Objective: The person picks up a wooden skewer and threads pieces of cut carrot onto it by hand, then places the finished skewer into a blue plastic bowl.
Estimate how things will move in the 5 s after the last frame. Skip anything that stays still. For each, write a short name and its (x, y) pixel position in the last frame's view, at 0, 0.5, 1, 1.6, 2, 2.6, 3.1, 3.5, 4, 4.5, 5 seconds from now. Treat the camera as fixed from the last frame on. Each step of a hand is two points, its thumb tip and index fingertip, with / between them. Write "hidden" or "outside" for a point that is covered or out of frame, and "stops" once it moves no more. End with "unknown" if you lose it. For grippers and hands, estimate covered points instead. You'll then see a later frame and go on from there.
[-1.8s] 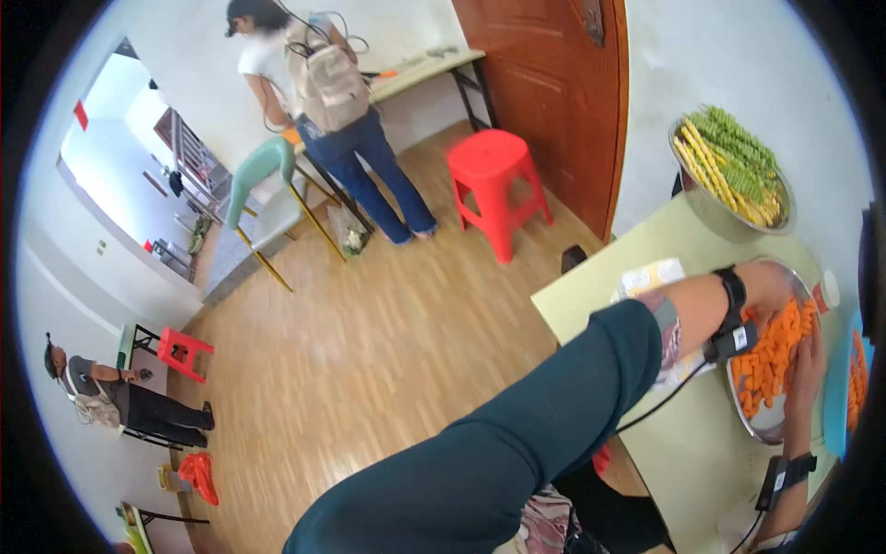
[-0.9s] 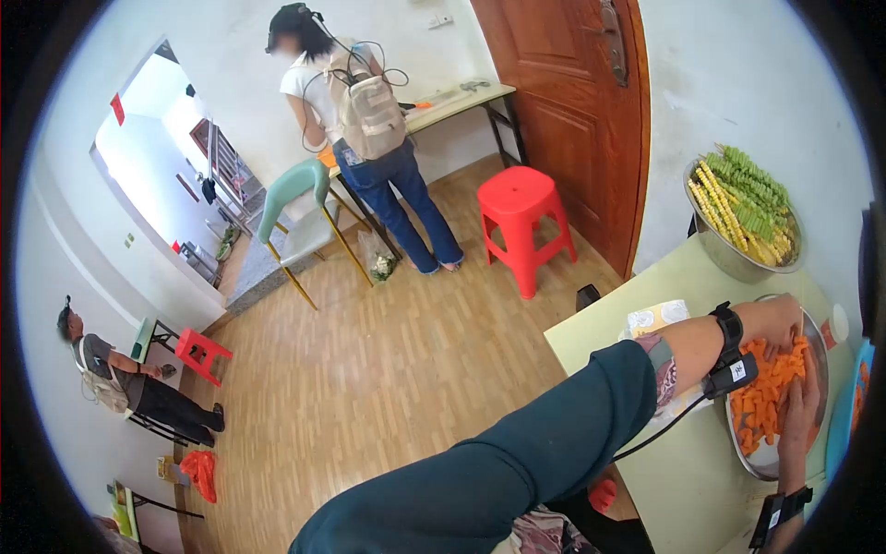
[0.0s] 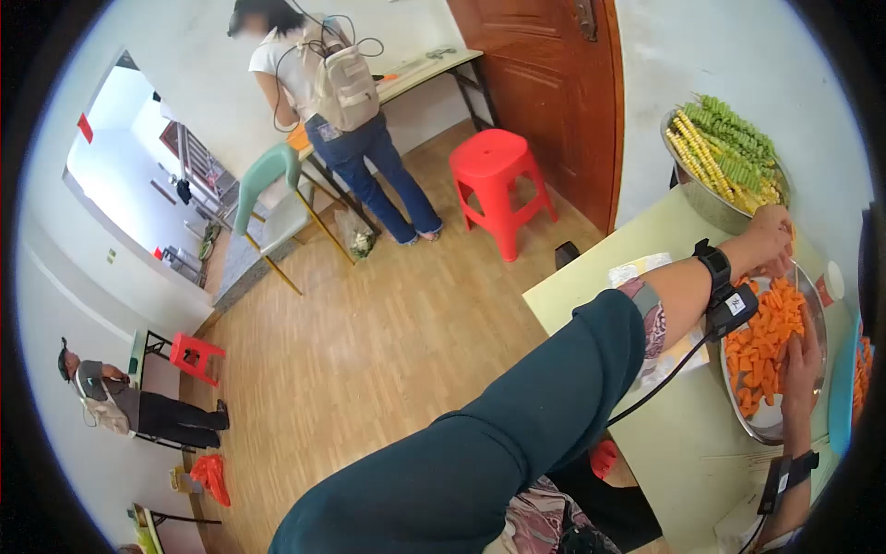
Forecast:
cut carrot piece: (792, 231) (786, 233) (788, 220) (787, 218) (786, 218) (789, 219) (803, 285) (814, 284) (808, 282) stops
left hand: (785, 239)/(790, 240) (787, 226)/(788, 216) (787, 217)/(792, 211) (786, 216)/(791, 208) (783, 216)/(790, 210) (786, 222)/(794, 216) (797, 279)/(814, 271) (779, 268)/(782, 261) (751, 288)/(760, 286) (772, 282)/(783, 281) (774, 272)/(777, 269)

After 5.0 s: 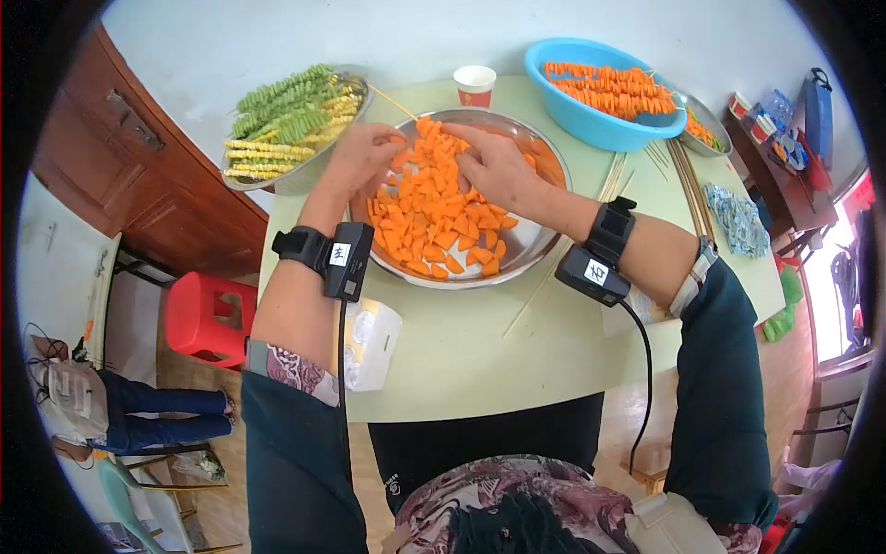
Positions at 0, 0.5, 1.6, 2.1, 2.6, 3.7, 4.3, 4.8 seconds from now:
cut carrot piece: (397, 140) hidden (354, 98) (355, 99) (406, 117) (422, 121) (419, 125) (413, 132)
left hand: (399, 154)/(402, 147) (398, 137)/(404, 127) (347, 100)/(346, 95) (352, 101)/(351, 96) (395, 115)/(398, 109) (414, 181)/(423, 164) (412, 194)/(424, 172) (366, 114)/(368, 109)

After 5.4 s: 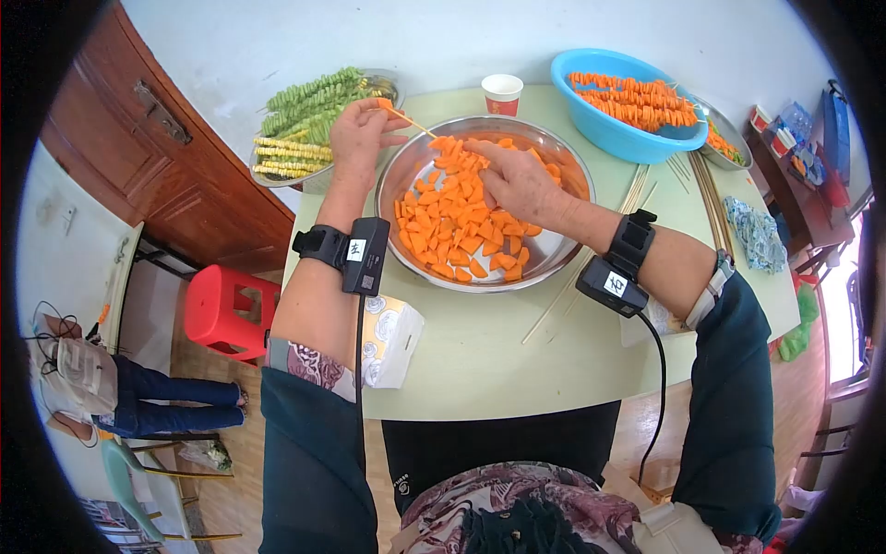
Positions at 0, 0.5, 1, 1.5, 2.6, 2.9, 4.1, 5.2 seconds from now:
wooden skewer with carrot pieces: (458, 154) (459, 155) (465, 153) (473, 143) (456, 157) (456, 156) hidden (464, 150)
cut carrot piece: (385, 104) (393, 103) (448, 136) (454, 122) (437, 142) (438, 142) hidden hidden
cut carrot piece: hidden hidden hidden hidden (391, 110) (384, 107) (398, 104) (444, 131)
left hand: (385, 109)/(385, 102) (390, 111)/(393, 100) (433, 137)/(446, 125) (430, 153)/(430, 133) (392, 114)/(391, 108) (384, 112)/(384, 107) (394, 109)/(397, 96) (437, 139)/(448, 127)
right hand: (488, 175)/(471, 152) (488, 176)/(471, 154) (492, 170)/(475, 146) (496, 161)/(481, 134) (484, 174)/(464, 147) (485, 175)/(466, 148) unknown

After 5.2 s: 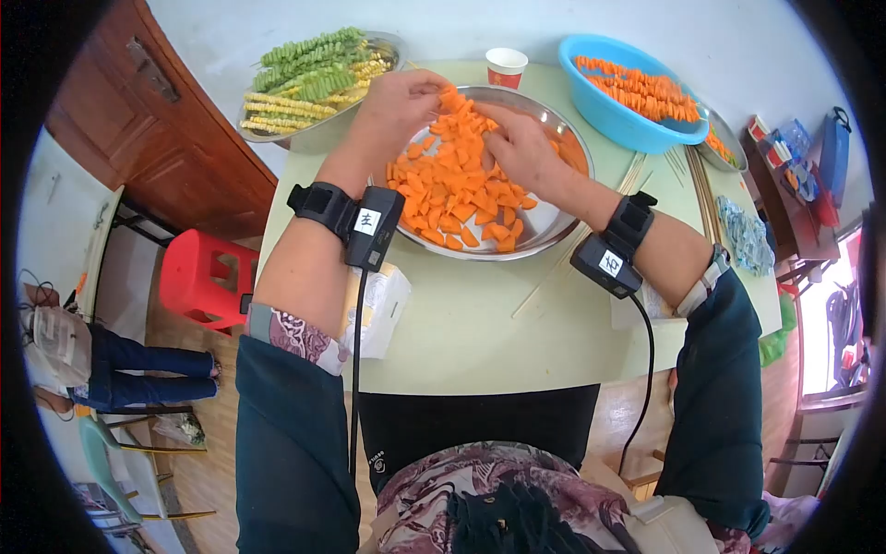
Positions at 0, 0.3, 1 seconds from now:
left hand: (440, 101)/(452, 91) (425, 112)/(432, 98) (419, 135)/(419, 131)

